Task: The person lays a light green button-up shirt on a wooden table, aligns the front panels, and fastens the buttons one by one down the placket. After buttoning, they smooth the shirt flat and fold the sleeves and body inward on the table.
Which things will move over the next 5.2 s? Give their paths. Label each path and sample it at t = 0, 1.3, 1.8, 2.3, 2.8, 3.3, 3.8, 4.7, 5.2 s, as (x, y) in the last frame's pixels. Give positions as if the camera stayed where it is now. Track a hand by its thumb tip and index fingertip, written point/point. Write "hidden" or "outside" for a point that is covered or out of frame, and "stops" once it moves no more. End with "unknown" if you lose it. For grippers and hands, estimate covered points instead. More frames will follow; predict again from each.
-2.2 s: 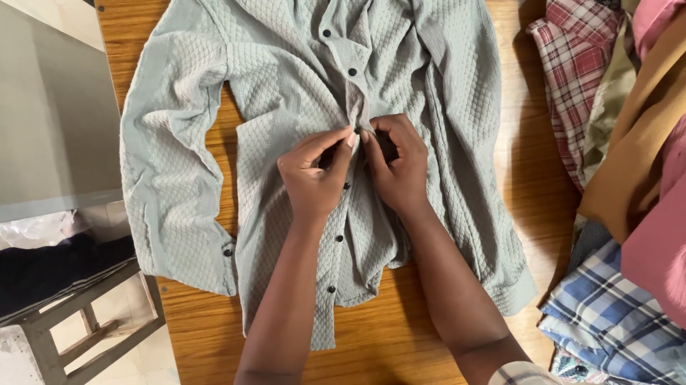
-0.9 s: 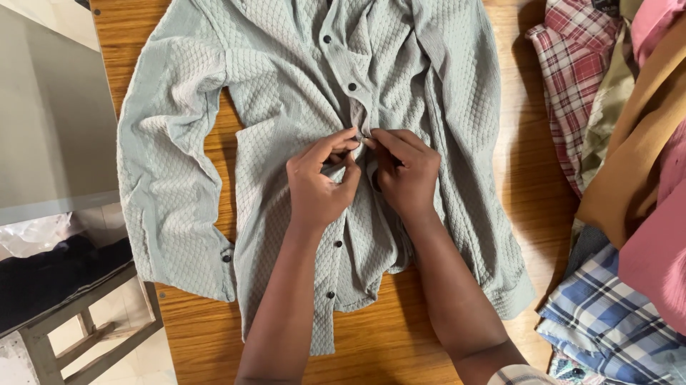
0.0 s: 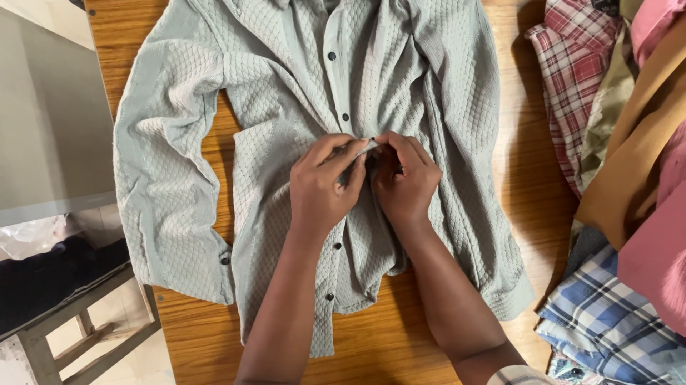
light green button-up shirt: (343, 128) (347, 134) (352, 136) (349, 139) (353, 135) (353, 148) (347, 107) (355, 122) (350, 121)
left hand: (359, 157)/(364, 141) (360, 165)/(363, 156) (366, 172)/(375, 164) (369, 173)/(370, 169) (347, 158)/(342, 147) (342, 209)/(338, 173) (345, 176)/(338, 136) (341, 181)/(337, 177) (344, 183)/(338, 179)
right hand: (387, 154)/(382, 136) (376, 150)/(372, 149) (383, 152)/(376, 151) (375, 156)/(373, 158) (405, 141)/(402, 140) (392, 223)/(380, 171) (381, 174)/(394, 100) (388, 158)/(397, 146) (424, 143)/(424, 139)

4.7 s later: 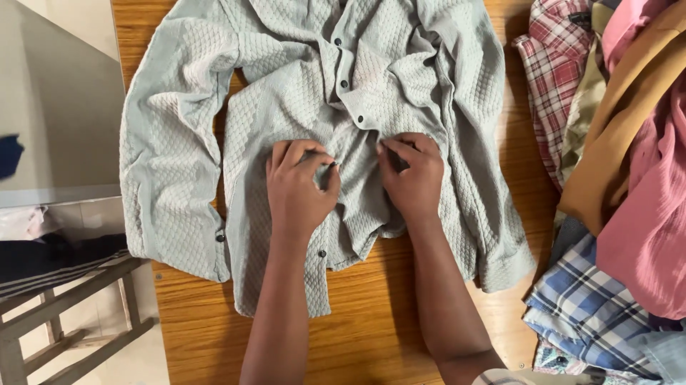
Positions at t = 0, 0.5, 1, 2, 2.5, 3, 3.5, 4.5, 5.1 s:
light green button-up shirt: (348, 112) (344, 110) (345, 115) (344, 119) (337, 119) stops
left hand: (333, 169)/(329, 165) (337, 168)/(331, 162) (354, 172)/(348, 171) (355, 166)/(352, 156) (351, 161)/(350, 150) (351, 162)/(348, 154) (350, 164)/(347, 157) (347, 168)/(345, 155) (341, 178)/(349, 152)
right hand: (378, 149)/(388, 137) (413, 136)/(413, 133) (402, 157)/(411, 120) (404, 155)/(413, 128) (372, 160)/(383, 133) (364, 165)/(375, 131) (367, 164)/(385, 124) (359, 170)/(373, 134) (358, 168)/(376, 135)

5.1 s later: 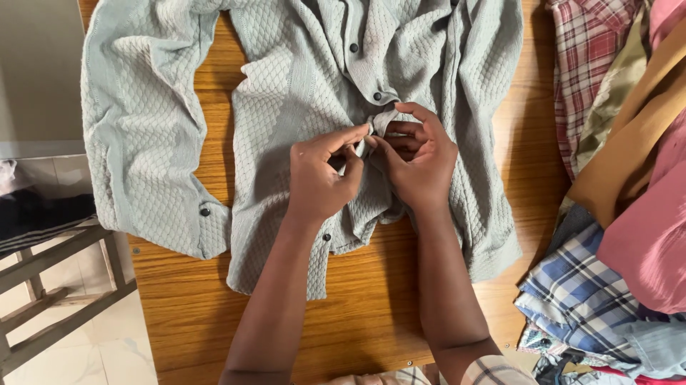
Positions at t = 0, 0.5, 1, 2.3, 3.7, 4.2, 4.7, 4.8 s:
light green button-up shirt: (352, 86) (351, 85) (349, 91) (347, 89) (343, 90) (354, 134) (352, 177) (358, 178)
left hand: (353, 151)/(365, 123) (356, 153)/(370, 120) (349, 145)/(361, 126) (359, 144)/(358, 122) (347, 132)/(341, 114) (296, 325)/(297, 311) (289, 371)/(287, 362) (299, 349)/(296, 344)
right hand: (372, 141)/(396, 106) (378, 142)/(387, 131) (377, 142)/(391, 143) (376, 141)/(385, 137) (418, 121)/(421, 115) (432, 312)/(434, 305) (448, 350)/(448, 343) (437, 345)/(449, 324)

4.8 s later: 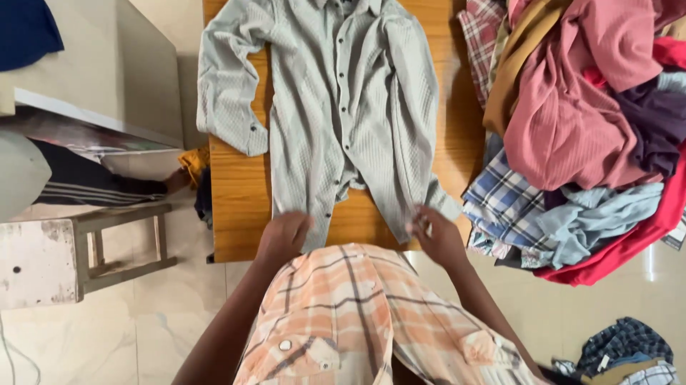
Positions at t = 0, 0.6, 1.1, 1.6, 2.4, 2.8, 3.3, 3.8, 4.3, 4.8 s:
light green button-up shirt: (343, 101) (347, 105) (354, 100) (353, 101) (356, 101) (363, 99) (365, 113) (363, 134) (362, 133) (361, 127)
left hand: (310, 226)/(309, 224) (337, 185)/(331, 179) (357, 177)/(349, 175) (355, 176)/(353, 171) (352, 180)/(359, 175) (354, 180)/(361, 174) (377, 176)/(382, 171) (368, 174)/(371, 167) (370, 179)/(369, 169) (352, 206)/(335, 170)
right hand: (408, 229)/(414, 213) (372, 182)/(377, 174) (375, 174)/(376, 177) (364, 178)/(368, 174) (361, 177)/(368, 172) (370, 175)/(374, 170) (372, 187)/(370, 178) (378, 189)/(379, 169) (378, 186)/(379, 176) (383, 200)/(394, 173)

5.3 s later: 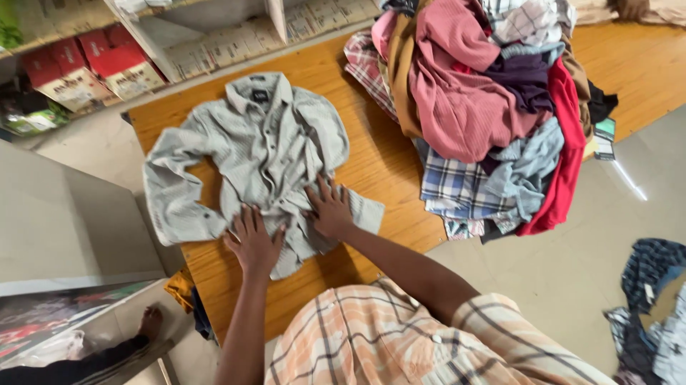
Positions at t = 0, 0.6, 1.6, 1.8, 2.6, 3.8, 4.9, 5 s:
light green button-up shirt: (274, 169) (255, 175) (257, 183) stops
left hand: (283, 227)/(256, 208) (269, 281)/(271, 264) (263, 263)/(262, 259) (262, 259)/(261, 254) (272, 262)/(276, 259) (285, 254)/(278, 253) (290, 256)/(286, 251) (290, 255)/(285, 248)
right hand: (304, 213)/(307, 187) (337, 228)/(333, 223) (353, 213)/(352, 210) (364, 199)/(362, 195) (307, 238)/(310, 231) (324, 245)/(323, 235) (310, 248)/(312, 248) (307, 251)/(311, 249)

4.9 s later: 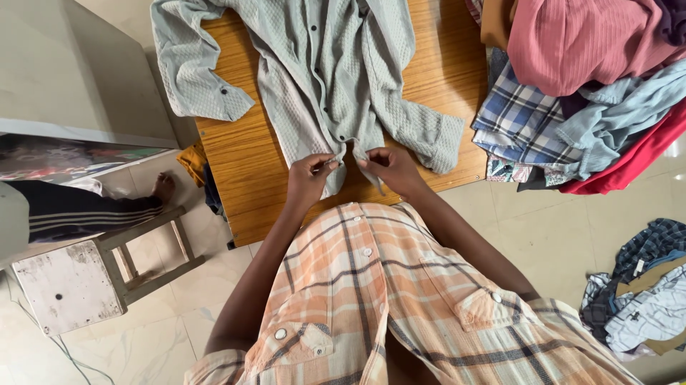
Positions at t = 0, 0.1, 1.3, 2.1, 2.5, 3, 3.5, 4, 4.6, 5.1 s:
light green button-up shirt: (319, 72) (320, 72) (330, 69) (336, 76) (337, 74) (332, 74) (331, 74) (326, 70) (333, 70) (340, 69)
left hand: (337, 165)/(334, 157) (338, 163)/(334, 154) (343, 171)/(343, 161) (349, 177)/(347, 160) (344, 176)/(342, 160) (342, 177)/(339, 160) (343, 175)/(339, 158) (335, 172)/(332, 157) (338, 177)/(333, 157) (346, 176)/(347, 155)
right hand: (361, 162)/(362, 163) (357, 164)/(360, 164) (356, 170)/(355, 162) (357, 176)/(357, 171) (357, 176)/(354, 164) (360, 173)/(356, 164) (355, 169)/(356, 162) (345, 166)/(349, 160) (342, 170)/(346, 161) (356, 172)/(346, 160)

